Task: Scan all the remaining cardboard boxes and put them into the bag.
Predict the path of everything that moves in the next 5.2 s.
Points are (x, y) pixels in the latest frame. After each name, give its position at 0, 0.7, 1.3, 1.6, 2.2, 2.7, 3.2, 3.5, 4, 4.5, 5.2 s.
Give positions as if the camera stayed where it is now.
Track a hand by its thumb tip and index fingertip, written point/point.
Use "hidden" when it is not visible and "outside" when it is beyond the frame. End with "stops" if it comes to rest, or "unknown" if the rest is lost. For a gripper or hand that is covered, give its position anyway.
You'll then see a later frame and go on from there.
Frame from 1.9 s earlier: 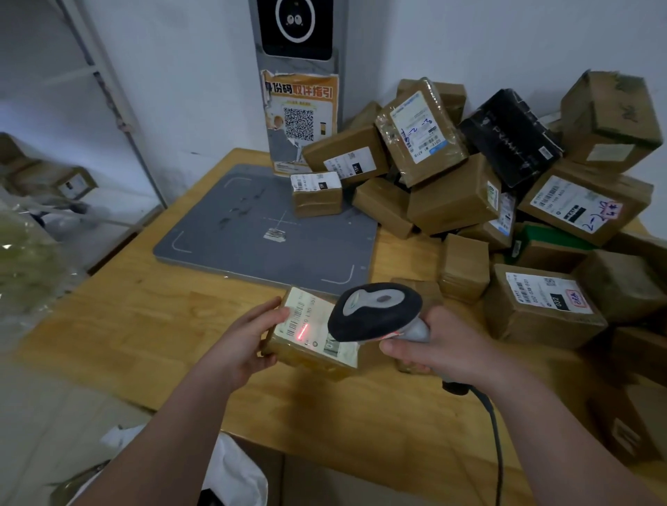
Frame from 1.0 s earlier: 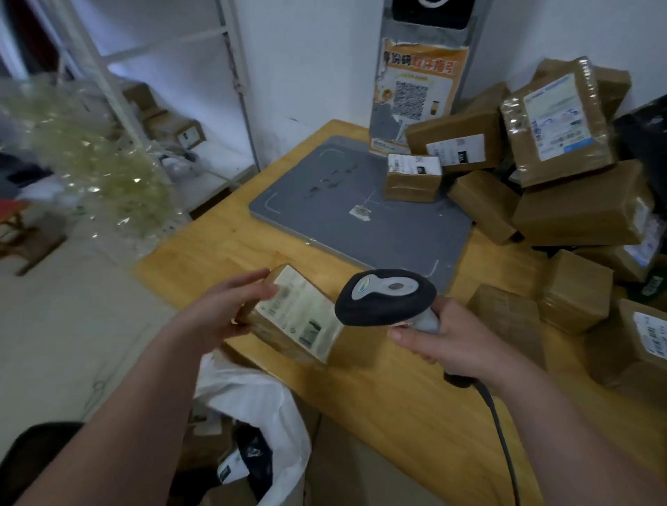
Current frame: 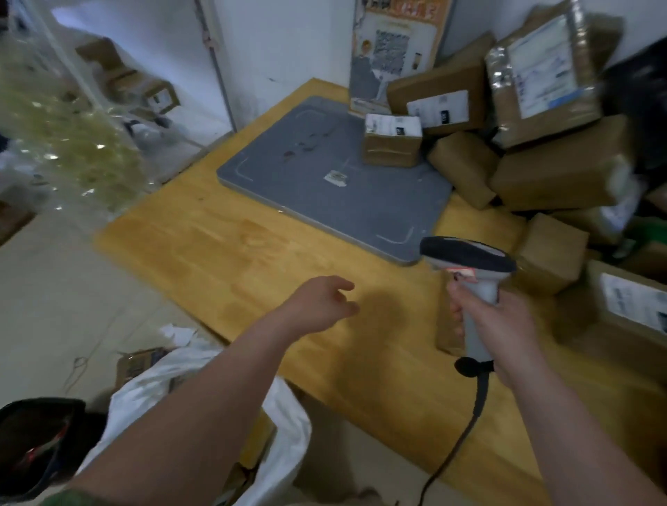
handheld barcode scanner: (472, 282) (525, 327) (519, 350) (551, 351) (611, 357) (572, 371) (568, 365) (532, 350) (346, 343) (257, 379) (389, 330)
flat cardboard box marked 2-1-3: (452, 318) (466, 297) (482, 332) (463, 333) (493, 325) (483, 348) (458, 342) (421, 335) (235, 359) (133, 496) hidden
left hand: (360, 301)/(354, 283) (480, 341)/(426, 289) (481, 374)/(437, 319) (449, 349)/(420, 334) (435, 351)/(439, 341) (425, 324)/(426, 327) (403, 319)/(406, 325) (370, 317)/(375, 324) (189, 350)/(201, 357) (116, 469)/(112, 474) (285, 322)/(288, 313)
right hand: (448, 282)/(449, 294) (518, 314)/(490, 311) (512, 336)/(480, 330) (537, 336)/(509, 333) (589, 345)/(568, 346) (545, 389)/(561, 393) (538, 382)/(556, 394) (505, 369)/(523, 385) (329, 366)/(341, 370) (251, 405)/(260, 402) (372, 348)/(382, 359)

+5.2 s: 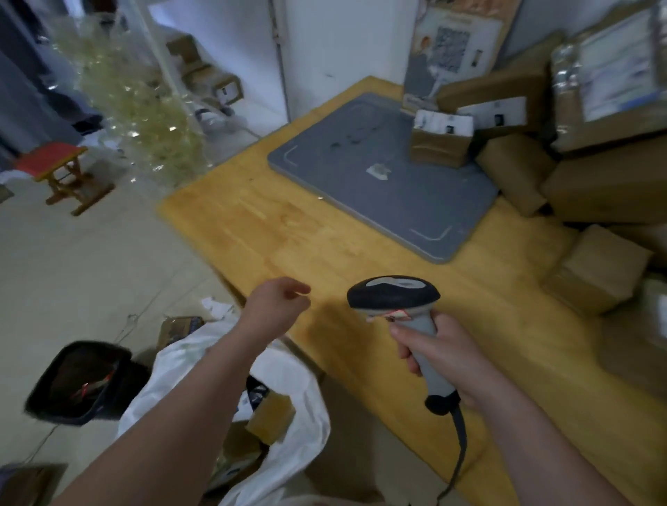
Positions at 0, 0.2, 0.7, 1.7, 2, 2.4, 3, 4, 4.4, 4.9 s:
handheld barcode scanner: (406, 313) (528, 312) outside (642, 409) (608, 401) (631, 371) (584, 364) (391, 309) (293, 324) (373, 291)
cardboard box with 032 label: (638, 339) (638, 339) (638, 339) (506, 320) (468, 325) (454, 333) (450, 337) (285, 320) (183, 398) (186, 457)
left hand: (309, 295)/(312, 288) (415, 280)/(422, 273) (626, 309)/(633, 285) (505, 297)/(506, 273) (459, 294)/(459, 276) (435, 307)/(434, 284) (427, 312)/(427, 286) (259, 292)/(261, 274) (191, 353)/(187, 342) (258, 305)/(258, 282)
right hand: (387, 327)/(395, 339) (496, 319)/(496, 327) outside (616, 391)/(596, 382) (578, 389)/(562, 376) (585, 368)/(586, 370) (540, 368)/(553, 387) (362, 325)/(373, 329) (275, 344)/(286, 345) (352, 308)/(360, 315)

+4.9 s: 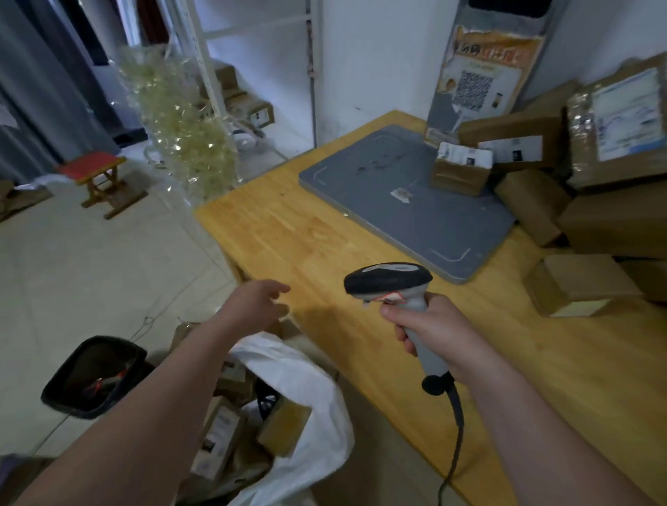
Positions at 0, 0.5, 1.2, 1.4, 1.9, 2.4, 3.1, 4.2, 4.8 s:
handheld barcode scanner: (400, 296) (610, 209) (566, 159) (560, 163) (573, 183) (606, 248) (593, 284) (571, 344) (568, 360)
small taped box with 15H label: (462, 169) (462, 169) (462, 169) (462, 169) (462, 169) (462, 169) (401, 280) (461, 335) (465, 337)
flat brown box with white label: (511, 143) (511, 143) (508, 131) (510, 136) (537, 142) (553, 193) (482, 243) stops
left hand: (288, 305)/(289, 285) (466, 190)/(471, 174) (472, 144)/(470, 118) (472, 147)/(473, 117) (496, 174)/(497, 168) (506, 225)/(508, 219) (455, 282)/(447, 247) (451, 334)/(457, 286) (462, 326)/(460, 308)
right hand: (380, 310)/(387, 318) (579, 209)/(579, 219) (546, 155)/(546, 163) (540, 157)/(543, 166) (553, 180)/(553, 185) (582, 241)/(577, 243) (569, 273)/(569, 273) (545, 336)/(534, 333) (537, 352)/(532, 346)

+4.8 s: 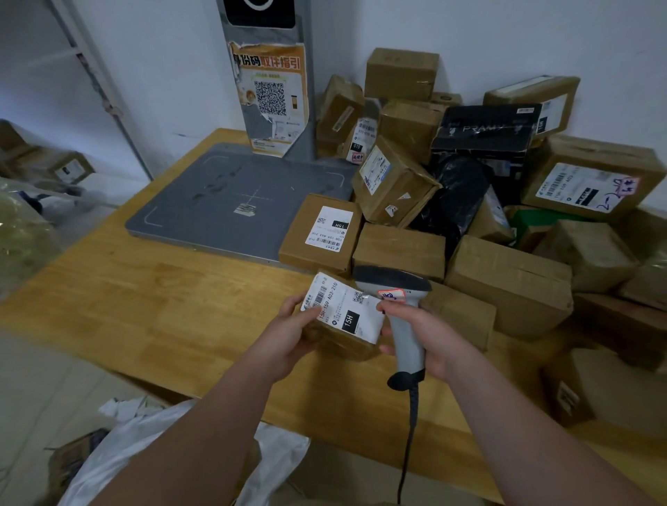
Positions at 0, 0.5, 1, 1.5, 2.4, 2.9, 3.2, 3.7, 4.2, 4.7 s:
handheld barcode scanner: (399, 303) (402, 288) (423, 273) (398, 271) (405, 271) (332, 290) (258, 338) (251, 351) (364, 342) outside
small taped box with 15H label: (342, 315) (335, 298) (361, 278) (339, 282) (324, 289) (277, 310) (174, 423) outside hidden hidden
left hand: (321, 312)/(317, 296) (301, 296)/(286, 284) (345, 272)/(304, 257) (324, 281)/(299, 249) (323, 299)/(304, 269) (264, 325)/(238, 292) (150, 434)/(139, 380) (132, 479)/(129, 435) (285, 377)/(292, 371) (535, 376)/(526, 346)
right hand: (375, 308)/(375, 303) (381, 297)/(383, 296) (401, 272)/(406, 274) (377, 268)/(374, 273) (380, 280)/(382, 288) (308, 306)/(308, 308) (234, 357)/(240, 358) (229, 373)/(237, 373) (338, 354)/(342, 353) (655, 372)/(663, 371)

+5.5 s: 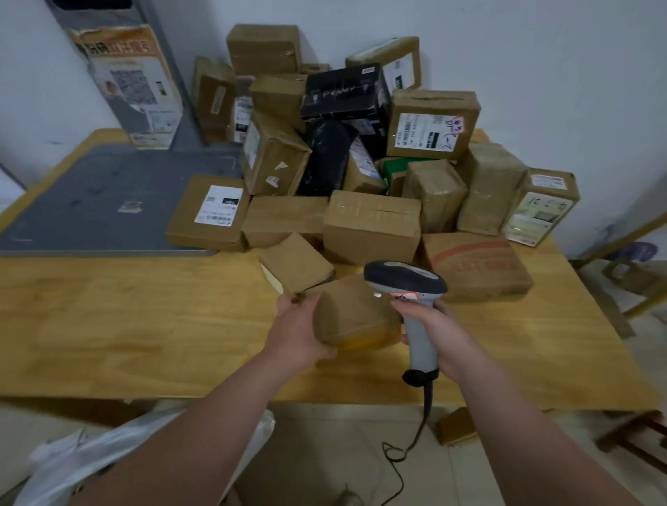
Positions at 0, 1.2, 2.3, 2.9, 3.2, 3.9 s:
handheld barcode scanner: (411, 297) (347, 247) (240, 269) (114, 400) (138, 469) (195, 477)
cardboard box marked 88 in red: (354, 313) (254, 248) (198, 289) (14, 445) outside outside
left hand: (339, 351)/(318, 288) (242, 278)/(246, 279) (152, 294)/(174, 303) outside outside outside
right hand: (391, 303)/(394, 294) (322, 257)/(324, 249) (233, 300)/(226, 276) (111, 439)/(110, 428) (128, 501)/(125, 485) (178, 501)/(196, 490)

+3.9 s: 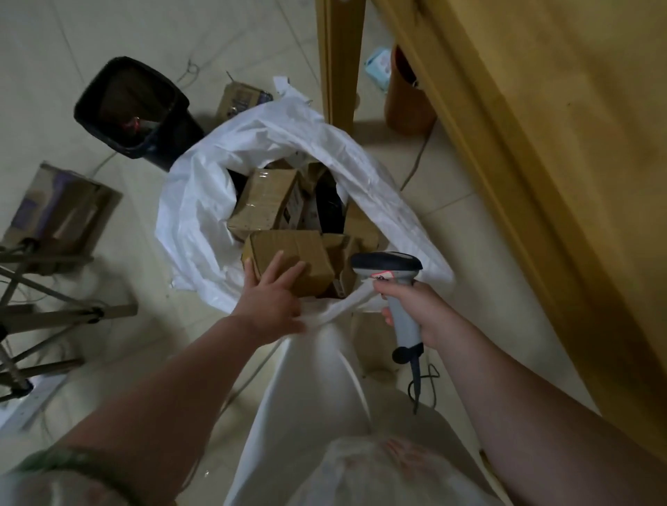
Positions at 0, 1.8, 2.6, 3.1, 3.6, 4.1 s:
handheld barcode scanner: (392, 282) (666, 69) hidden hidden hidden hidden
large white woven bag: (297, 219) (292, 241) outside stops
left hand: (310, 325)/(302, 315) (209, 234)/(210, 226) outside outside outside outside
right hand: (370, 284)/(377, 286) (563, 117)/(562, 116) outside unknown

